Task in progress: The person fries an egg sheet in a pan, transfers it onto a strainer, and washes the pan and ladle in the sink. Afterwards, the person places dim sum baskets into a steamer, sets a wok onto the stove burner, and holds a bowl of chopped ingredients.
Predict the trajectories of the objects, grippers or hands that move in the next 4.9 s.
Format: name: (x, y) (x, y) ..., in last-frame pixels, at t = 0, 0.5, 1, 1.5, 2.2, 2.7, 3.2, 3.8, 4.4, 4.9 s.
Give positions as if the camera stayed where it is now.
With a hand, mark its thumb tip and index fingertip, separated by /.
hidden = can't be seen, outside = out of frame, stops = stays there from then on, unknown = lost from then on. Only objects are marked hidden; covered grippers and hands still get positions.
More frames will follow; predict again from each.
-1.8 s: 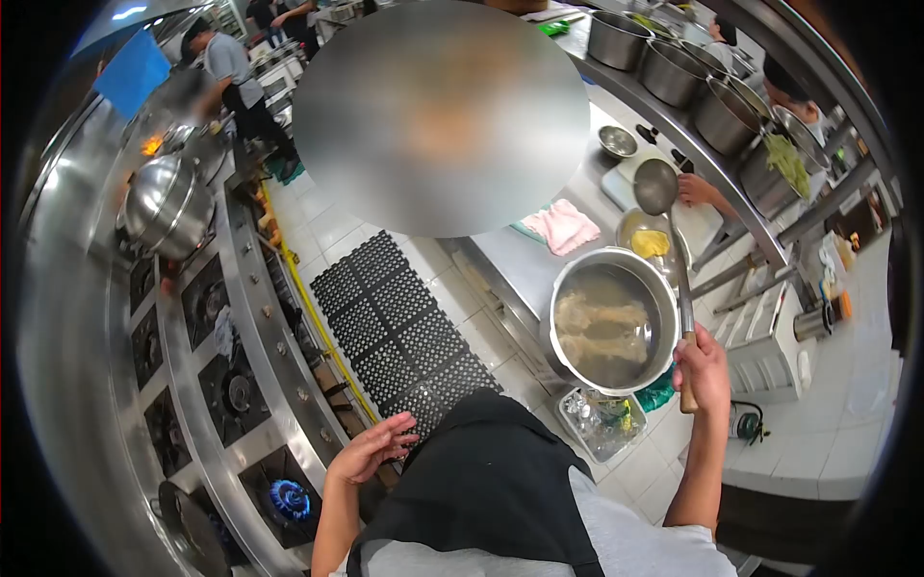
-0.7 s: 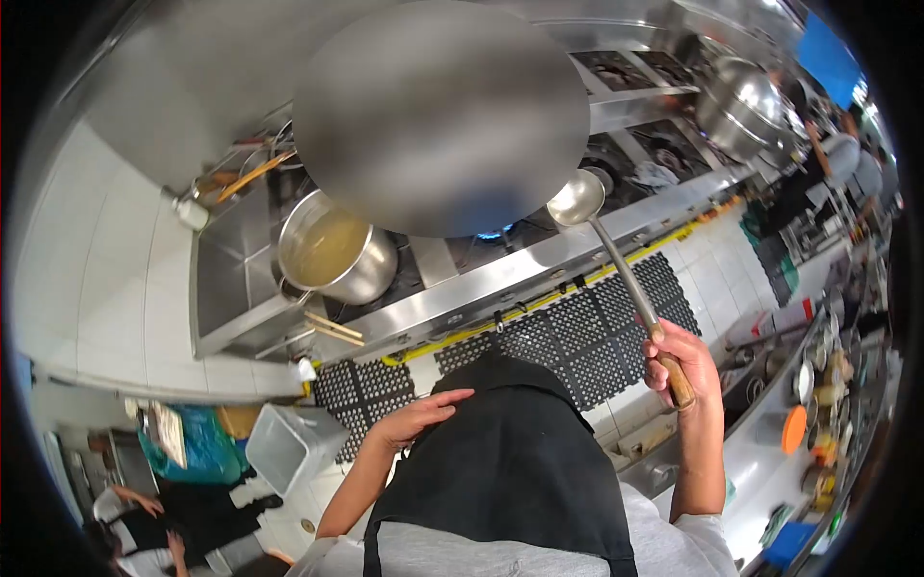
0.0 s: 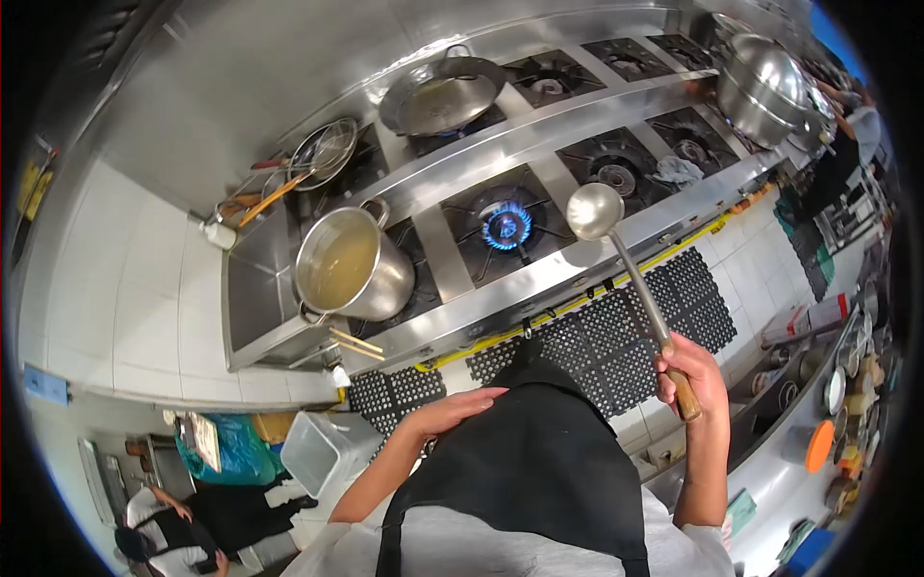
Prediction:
long steel ladle with wooden handle: (632, 277) (719, 258) (600, 165) (613, 177) (621, 183) stops
wire skimmer with wooden handle: (306, 173) (306, 173) (306, 173) (306, 173) (306, 173) (304, 171) (316, 175) (351, 119) (392, 118) (387, 107)
left hand: (492, 404)/(508, 390) (552, 308)/(566, 304) (489, 295)/(505, 290) (499, 321)/(507, 320) (490, 316)/(500, 311) (260, 192)/(260, 191) (274, 221)/(274, 222) (320, 157)/(319, 159) (361, 142)/(362, 146) (345, 166)/(339, 151)
right hand: (669, 349)/(660, 340) (714, 328)/(712, 314) (620, 196)/(608, 191) (642, 234)/(648, 222) (632, 354)/(640, 347) (611, 398)/(608, 400) (603, 372)/(605, 375) (602, 377)/(599, 379) (610, 434)/(607, 435) (612, 411)/(608, 411)

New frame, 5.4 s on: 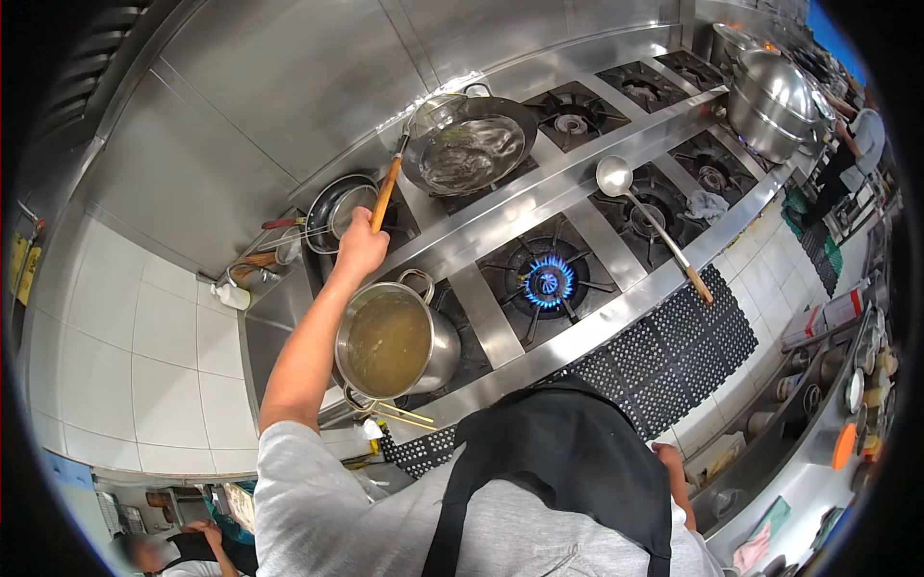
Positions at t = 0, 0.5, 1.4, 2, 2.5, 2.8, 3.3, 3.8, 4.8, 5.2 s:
wire skimmer with wooden handle: (400, 153) (414, 163) (435, 161) (413, 178) (333, 242) (325, 238) stops
left hand: (381, 235)/(368, 218) (399, 237)/(390, 231) (405, 195)/(420, 201) (367, 227)/(386, 227) (298, 291)/(316, 288) (257, 316)/(279, 297) (211, 261)/(236, 239) (685, 195)/(670, 201) (625, 312)/(617, 319) (625, 318)/(619, 326)
right hand: (652, 446)/(648, 448) (651, 449)/(648, 451) (657, 456)/(654, 456) (667, 444)/(661, 446) (657, 446)/(655, 449) (657, 450)/(657, 451) (699, 437)/(706, 433) (786, 453)/(796, 447) (778, 433)/(782, 442) (774, 457)/(787, 450)

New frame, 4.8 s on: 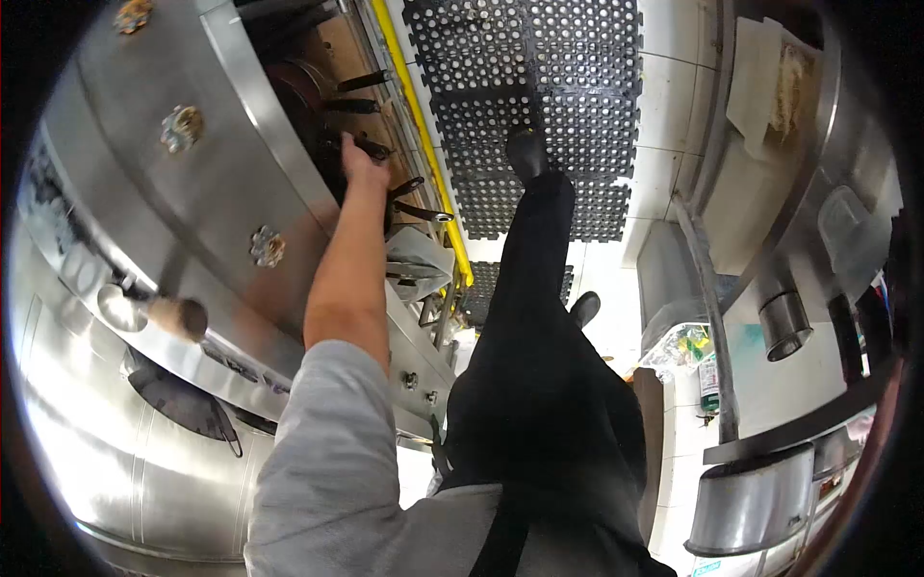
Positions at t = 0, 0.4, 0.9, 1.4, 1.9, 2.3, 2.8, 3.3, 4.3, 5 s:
long steel ladle with wooden handle: (152, 309) (152, 309) (152, 309) (152, 309) (152, 309) (152, 309) (152, 309) (152, 309) (136, 331) (140, 326)
silver frying pan with black handle: (335, 147) (335, 155) (418, 211) (511, 455) (400, 541) outside (481, 561) hidden (295, 528) (269, 459)
left hand: (345, 133)/(361, 135) (355, 139)/(368, 153) (533, 284)/(532, 298) (497, 477)/(477, 464) (435, 516)/(417, 503) outside (360, 535)/(340, 542) outside (403, 541)/(408, 535) (339, 473)/(346, 466)

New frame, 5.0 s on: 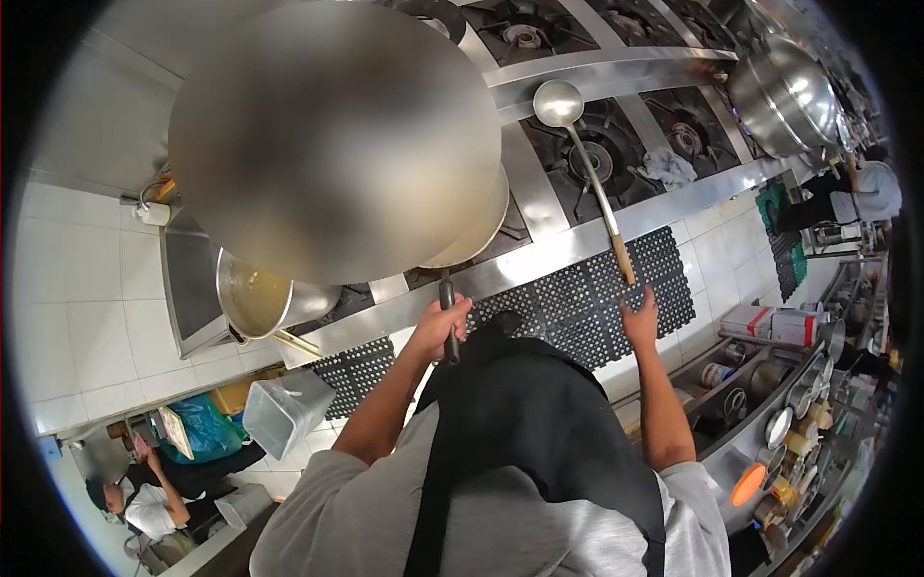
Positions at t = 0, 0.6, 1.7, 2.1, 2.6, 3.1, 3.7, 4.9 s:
silver frying pan with black handle: (465, 224) (442, 200) stops
small steel bowl of chopped ingredients: (671, 542) (671, 542) (671, 542) (669, 540) (668, 535) (698, 494) (679, 433) (426, 328)
left hand: (467, 302)/(462, 305) (440, 282)/(448, 288) (700, 314)/(698, 273) unknown
right hand: (623, 308)/(649, 288) (624, 408)/(634, 402) (637, 527)/(639, 521) (669, 557)/(649, 540) (657, 543)/(656, 539) (700, 524)/(697, 519) (729, 444)/(728, 444) (607, 249)/(623, 237)

